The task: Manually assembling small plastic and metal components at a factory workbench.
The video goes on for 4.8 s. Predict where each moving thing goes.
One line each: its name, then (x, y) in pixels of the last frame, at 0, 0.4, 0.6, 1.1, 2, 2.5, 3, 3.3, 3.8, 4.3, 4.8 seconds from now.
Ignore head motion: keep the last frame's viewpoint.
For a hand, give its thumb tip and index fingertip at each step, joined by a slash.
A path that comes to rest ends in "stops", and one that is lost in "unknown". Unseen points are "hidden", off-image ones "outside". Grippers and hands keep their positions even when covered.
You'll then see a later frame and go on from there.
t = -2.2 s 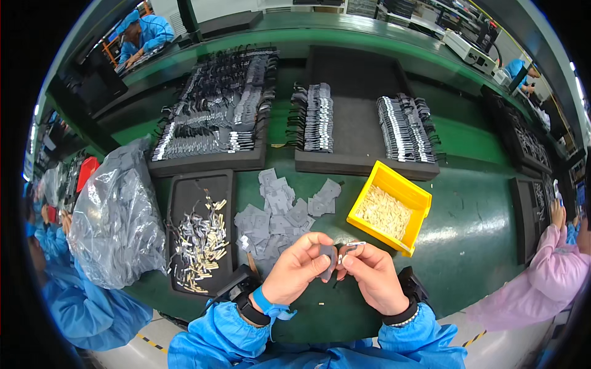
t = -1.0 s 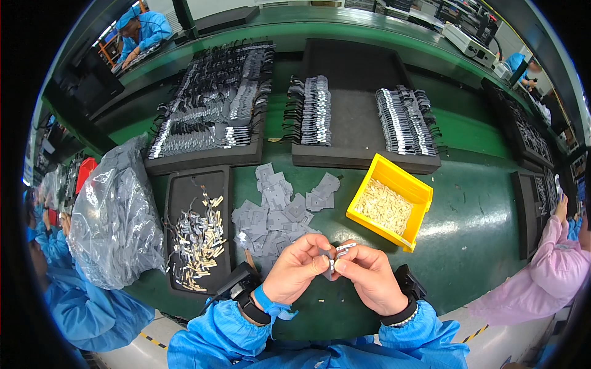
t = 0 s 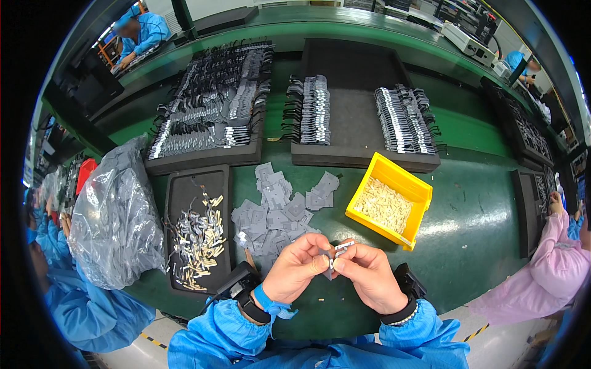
gray plastic plate: (329, 264) (329, 264) (329, 264) (329, 266) (326, 266) (342, 253) hidden hidden hidden hidden hidden
black flex cable with metal connector: (340, 251) (340, 251) (340, 251) (341, 252) (339, 254) (352, 248) hidden hidden hidden hidden hidden
right hand: (338, 265)/(335, 266) (337, 266)/(336, 268) (336, 266)/(338, 267) (337, 267)/(339, 269) (337, 267)/(338, 267) (355, 261)/(351, 256) (386, 253)/(371, 240) (384, 253)/(368, 239) (373, 255)/(360, 248) (355, 266)/(348, 266) (351, 268)/(353, 269)

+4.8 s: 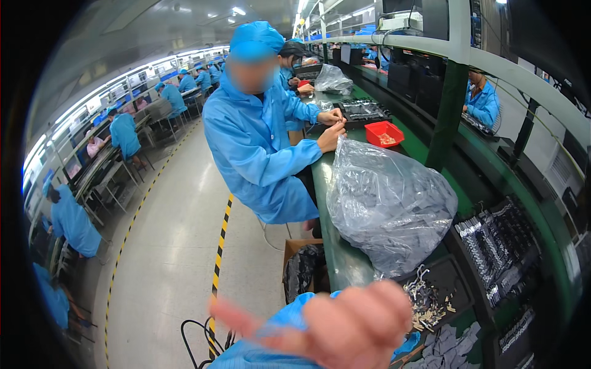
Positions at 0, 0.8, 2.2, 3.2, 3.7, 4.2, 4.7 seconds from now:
left hand: (305, 186)/(255, 111) (464, 345)/(478, 340) (437, 338)/(456, 325) outside outside outside outside

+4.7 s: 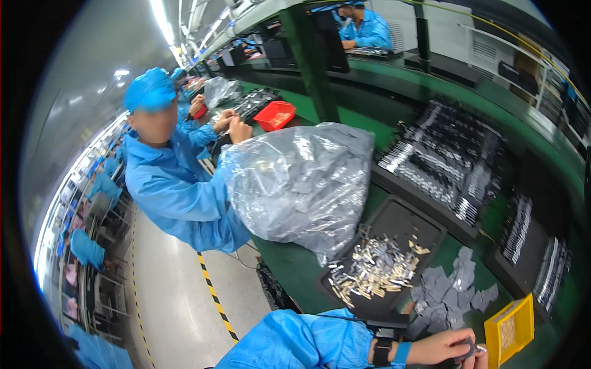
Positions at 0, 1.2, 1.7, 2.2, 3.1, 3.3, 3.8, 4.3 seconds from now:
gray plastic plate: (466, 350) hidden hidden hidden (456, 342) (460, 343) (465, 340) hidden
black flex cable with metal connector: (479, 349) hidden hidden hidden (457, 340) (460, 341) (467, 339) hidden
left hand: (467, 350)/(475, 346) (472, 346)/(474, 352) (471, 357)/(475, 362) (477, 349)/(478, 355) (449, 348)/(466, 338) (458, 348)/(471, 339) (467, 345)/(480, 332) (469, 349)/(479, 342)
right hand: (469, 357)/(473, 348) (475, 353)/(482, 339) unknown

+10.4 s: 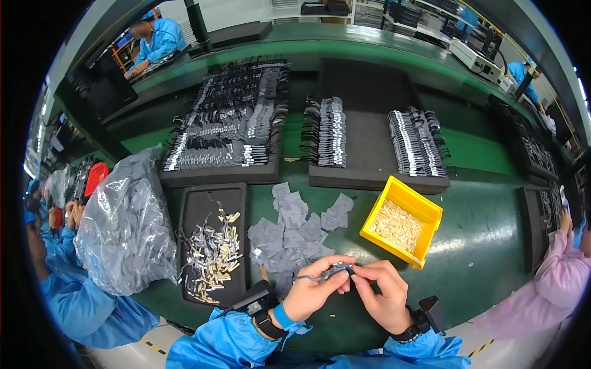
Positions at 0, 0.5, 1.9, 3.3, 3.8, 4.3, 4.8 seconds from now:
left hand: (345, 276)/(352, 261) (341, 275)/(347, 261) (342, 285)/(349, 277) (336, 279)/(342, 268) (335, 275)/(343, 265) (337, 274)/(342, 261) (342, 277)/(340, 261)
right hand: (356, 278)/(360, 270) (349, 283)/(355, 278) (352, 286)/(358, 282) (347, 286)/(351, 279) (347, 284)/(351, 276) (344, 284)/(348, 277) (352, 279)/(361, 272)

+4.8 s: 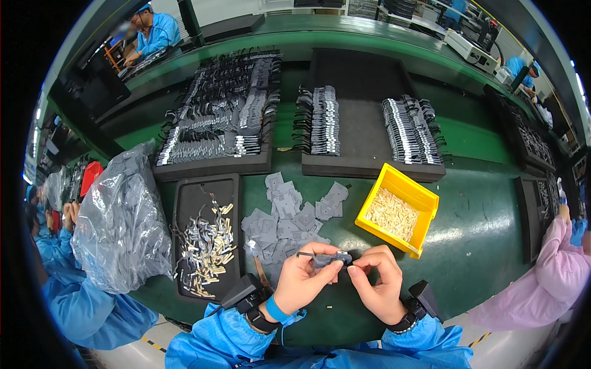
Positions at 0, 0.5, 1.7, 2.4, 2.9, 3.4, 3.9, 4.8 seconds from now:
gray plastic plate: (336, 260) (335, 266) (339, 271) (365, 266) (341, 282) (381, 147) (394, 63) (395, 101)
black flex cable with metal connector: (334, 255) (339, 263) (341, 262) (362, 258) (332, 256) (372, 137) (389, 64) (393, 100)
left hand: (338, 268)/(336, 251) (339, 270)/(335, 261) (324, 261)/(342, 265) (355, 258)/(360, 259) (340, 261)/(353, 277) (344, 312)/(355, 322) (373, 328)/(360, 325) (368, 330)/(363, 327)
right hand: (349, 270)/(358, 262) (348, 269)/(355, 266) (349, 272)/(352, 273) (375, 262)/(370, 268) (360, 295)/(354, 283) (378, 156)/(368, 150) (399, 68)/(399, 64) (403, 106)/(393, 99)

